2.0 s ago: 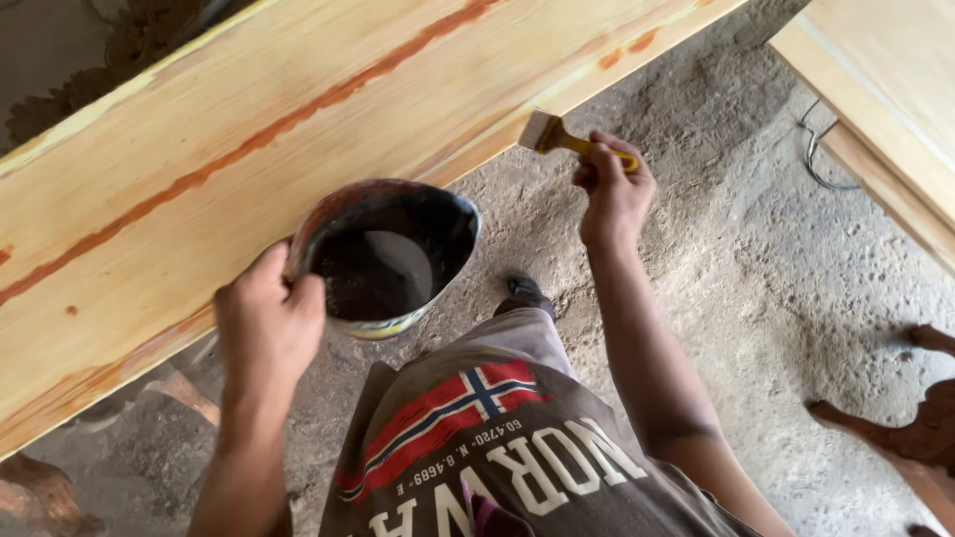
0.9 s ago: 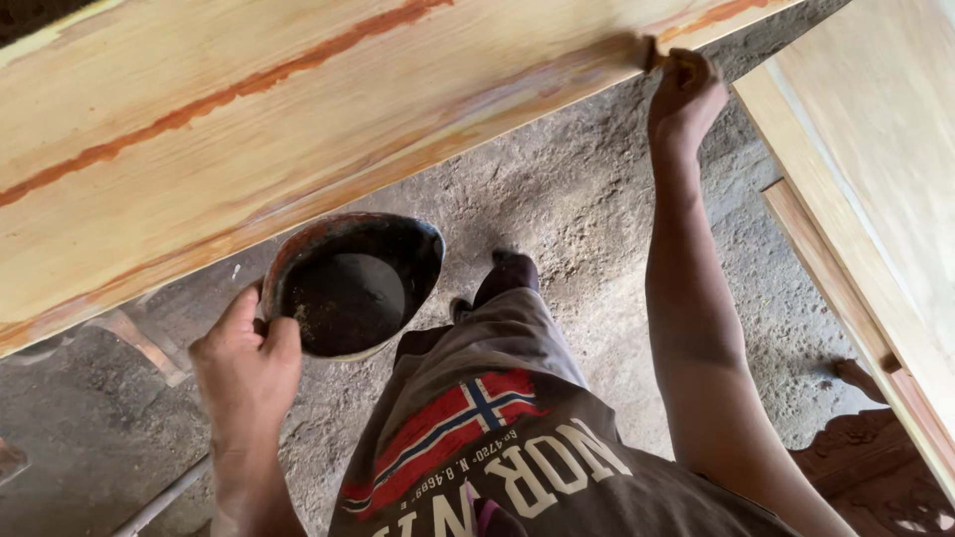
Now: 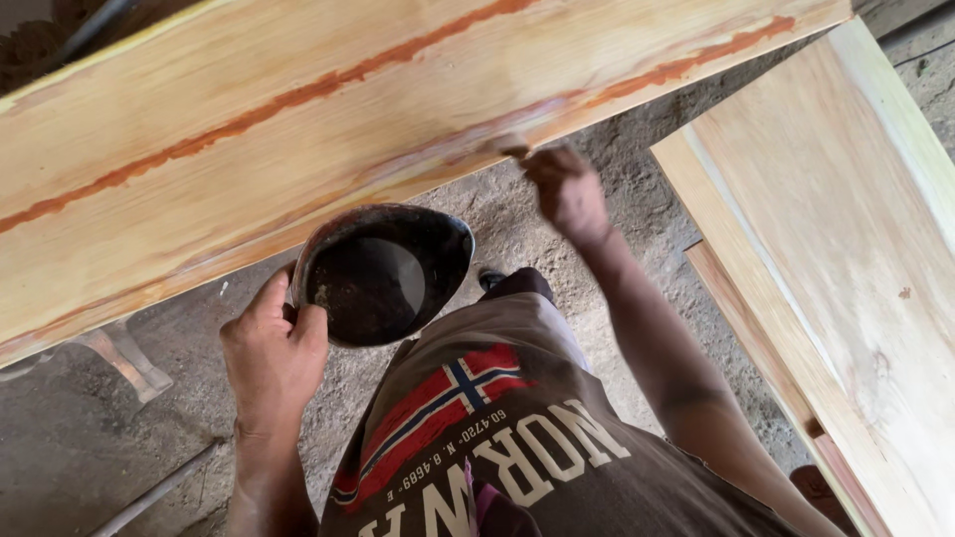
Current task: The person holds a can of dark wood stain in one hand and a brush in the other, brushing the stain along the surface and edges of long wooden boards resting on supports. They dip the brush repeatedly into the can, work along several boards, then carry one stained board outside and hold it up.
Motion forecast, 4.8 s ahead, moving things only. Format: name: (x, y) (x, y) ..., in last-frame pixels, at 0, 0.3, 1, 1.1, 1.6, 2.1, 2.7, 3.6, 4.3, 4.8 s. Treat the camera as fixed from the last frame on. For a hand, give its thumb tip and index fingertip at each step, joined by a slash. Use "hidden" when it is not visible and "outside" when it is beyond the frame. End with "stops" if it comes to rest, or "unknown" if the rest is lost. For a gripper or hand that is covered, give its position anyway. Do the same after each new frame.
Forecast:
yellow-labelled stain can: (384, 274) (405, 270) (432, 252) (442, 247) (502, 205) (508, 180) (547, 153) (479, 181) (338, 205) (255, 240)
yellow-handled paintbrush: (524, 154) (619, 108) (684, 85) (780, 45) (772, 39) (583, 209) (679, 152) (798, 49) outside outside
left hand: (305, 304)/(303, 261) (328, 295)/(326, 255) (355, 270)/(347, 225) (362, 262)/(358, 216) (406, 209)/(413, 155) (477, 186)/(474, 130) (466, 145)/(461, 108) (372, 183)/(382, 138) (230, 253)/(219, 202) (140, 290)/(134, 248)
right hand: (539, 156)/(530, 166) (606, 126)/(602, 128) (701, 92)/(692, 95) (765, 49)/(755, 52) (791, 22)/(776, 20) (625, 232)/(604, 225) (700, 154)/(687, 142) (798, 45)/(791, 50) outside outside

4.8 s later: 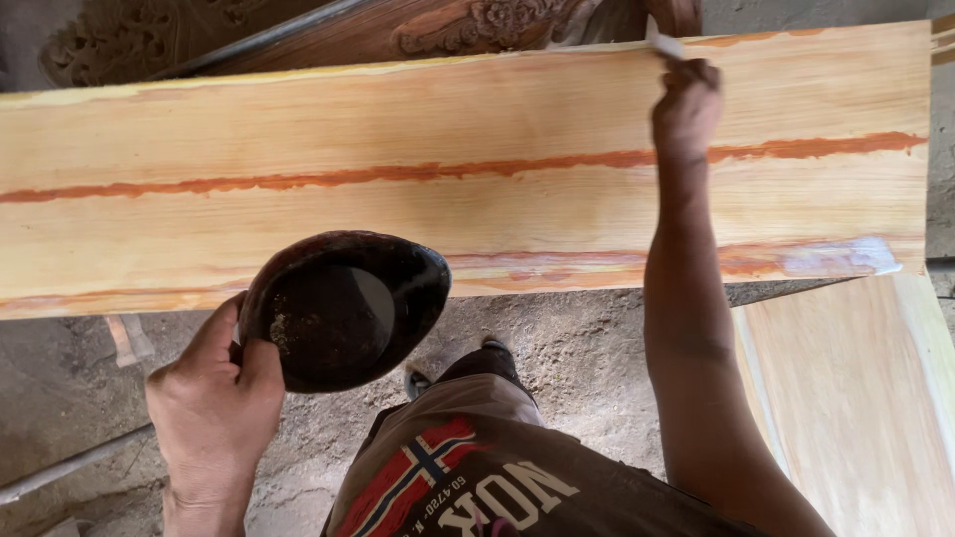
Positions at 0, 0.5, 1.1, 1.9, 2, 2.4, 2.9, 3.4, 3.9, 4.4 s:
yellow-labelled stain can: (345, 310) (214, 344) (45, 312) (50, 217) (54, 211) outside outside outside outside outside
yellow-handled paintbrush: (673, 58) (387, 82) (337, 91) (167, 185) (142, 199) (213, 131) (193, 111) (292, 91) (308, 93) (239, 125)
left hand: (245, 333)/(251, 294) (107, 380)/(109, 339) outside (39, 228)/outside (25, 216)/outside outside outside outside outside outside
right hand: (662, 64)/(647, 39) (383, 88)/(366, 78) (331, 91)/(316, 85) (189, 222)/(175, 224) (164, 200)/(143, 197) (230, 129)/(224, 124) (206, 127)/(198, 121) (305, 104)/(301, 104) (314, 96)/(309, 96) (57, 249)/(46, 247)

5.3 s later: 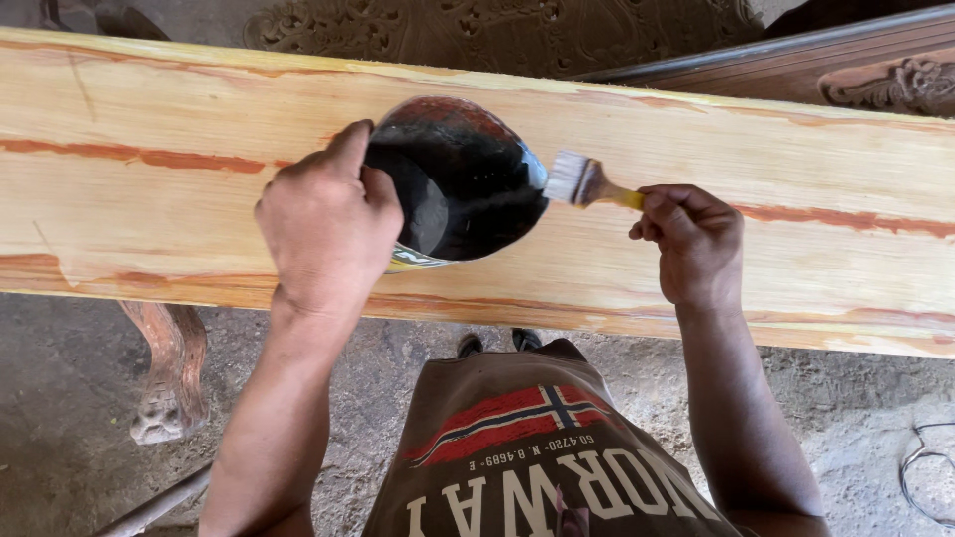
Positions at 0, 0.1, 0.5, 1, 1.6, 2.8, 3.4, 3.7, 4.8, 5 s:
yellow-labelled stain can: (451, 182) (424, 182) (306, 228) (301, 240) (375, 225) (391, 230) (181, 252) (132, 249) (84, 287) (10, 352)
yellow-handled paintbrush: (609, 189) (621, 172) (593, 113) (498, 97) (529, 110) (749, 123) (353, 83) (420, 85) (535, 108) (607, 163)
left hand: (358, 169)/(365, 132) (316, 170)/(335, 136) (189, 237)/(193, 194) (184, 250)/(180, 203) (264, 222)/(266, 174) (289, 257)/(294, 211) (40, 275)/(33, 228) outside outside outside
right hand: (657, 197)/(648, 195) (667, 186)/(658, 187) (589, 115)/(589, 106) (494, 116)/(490, 103) (539, 121)/(534, 109) (748, 140)/(743, 139) (347, 96)/(335, 84) (414, 86)/(402, 76) (546, 117)/(532, 102) (618, 170)/(613, 162)

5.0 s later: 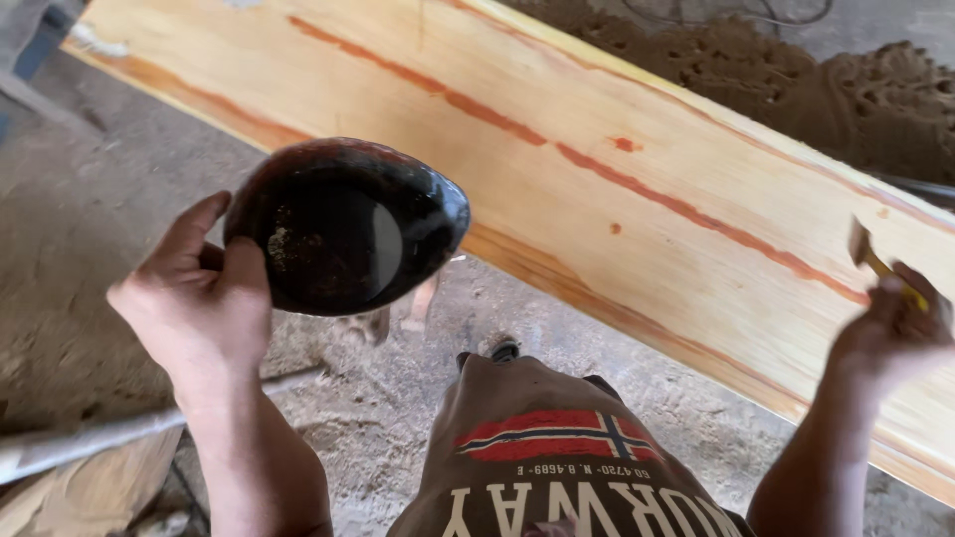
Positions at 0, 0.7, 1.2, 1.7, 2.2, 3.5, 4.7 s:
yellow-labelled stain can: (346, 227) (210, 468) (171, 348) (150, 212) (230, 149) outside outside
yellow-handled paintbrush: (883, 268) (789, 343) (642, 302) (617, 356) (644, 370) (511, 274) outside
left hand: (224, 245)/(220, 192) (65, 477)/(75, 457) (43, 365)/(61, 322) (13, 222)/(43, 179) (104, 145)/(122, 111) outside outside
right hand: (893, 280)/(894, 270) (813, 365)/(804, 348) (663, 314)/(668, 311) (644, 362)/(641, 365) (673, 391)/(670, 387) (499, 313)/(501, 311) outside

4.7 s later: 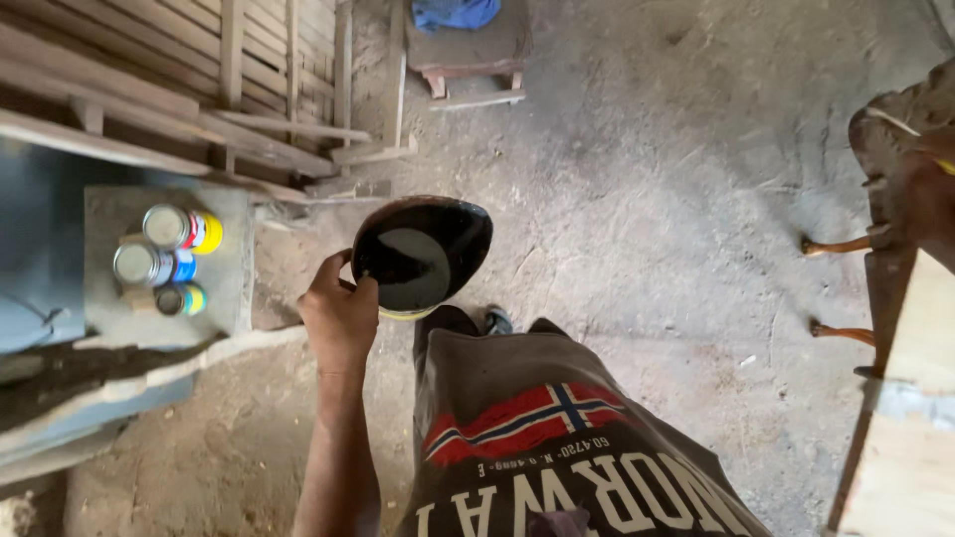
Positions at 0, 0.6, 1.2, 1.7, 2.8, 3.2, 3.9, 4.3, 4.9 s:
yellow-labelled stain can: (422, 257) (440, 106) outside outside outside outside stops
yellow-handled paintbrush: (922, 143) outside outside outside outside hidden hidden hidden hidden
long pale board with red streaks: (913, 410) (913, 410) (913, 410) (913, 410) (913, 410) (913, 410) (913, 410) (913, 410) outside
left hand: (363, 272)/(353, 244) (381, 99)/(372, 73) outside outside outside outside outside (772, 116)/(765, 119) (751, 304)/(753, 320)
right hand: (876, 159)/(883, 155) outside outside outside outside outside (783, 70)/(769, 74) (665, 243)/(658, 245) (766, 489)/(780, 475)

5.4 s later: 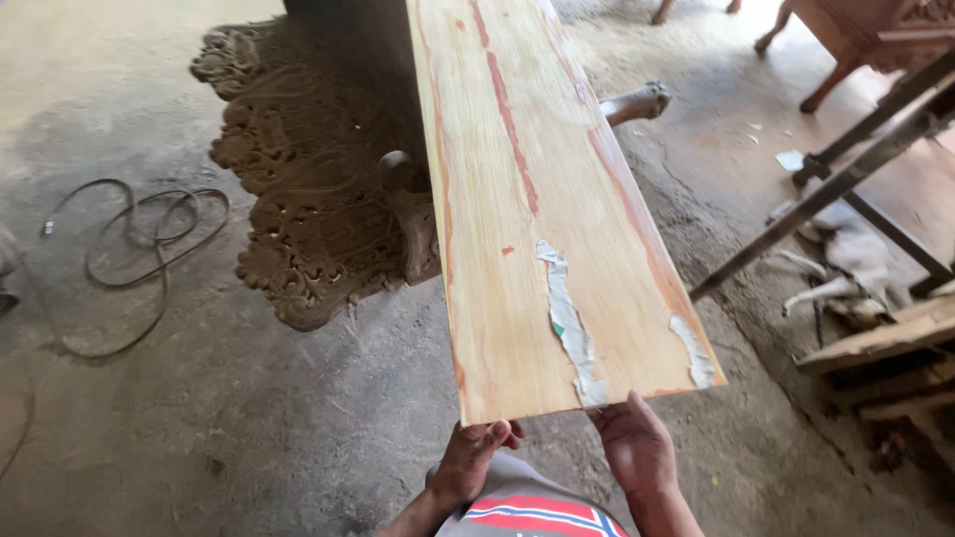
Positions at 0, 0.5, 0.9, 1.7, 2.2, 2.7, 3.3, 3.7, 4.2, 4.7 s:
long pale board with red streaks: (530, 179) (537, 187) (537, 182) (535, 164) (533, 160) (530, 157) (537, 170) (548, 212) (550, 220) (550, 209)
left hand: (502, 426)/(517, 429) (496, 401)/(501, 403) (491, 395)/(490, 390) (495, 392)/(483, 375) (499, 394)/(493, 386) (516, 391)/(515, 387) (528, 410)/(529, 394) (520, 410)/(522, 400) (519, 408)/(521, 398) (512, 403)/(510, 389)
right hand: (637, 391)/(616, 376) (630, 392)/(610, 378) (618, 389)/(602, 372) (619, 384)/(603, 367) (619, 383)/(606, 366) (631, 374)/(617, 359) (643, 370)/(628, 372) (650, 382)/(634, 365) (647, 384)/(631, 366) (639, 380)/(624, 364)

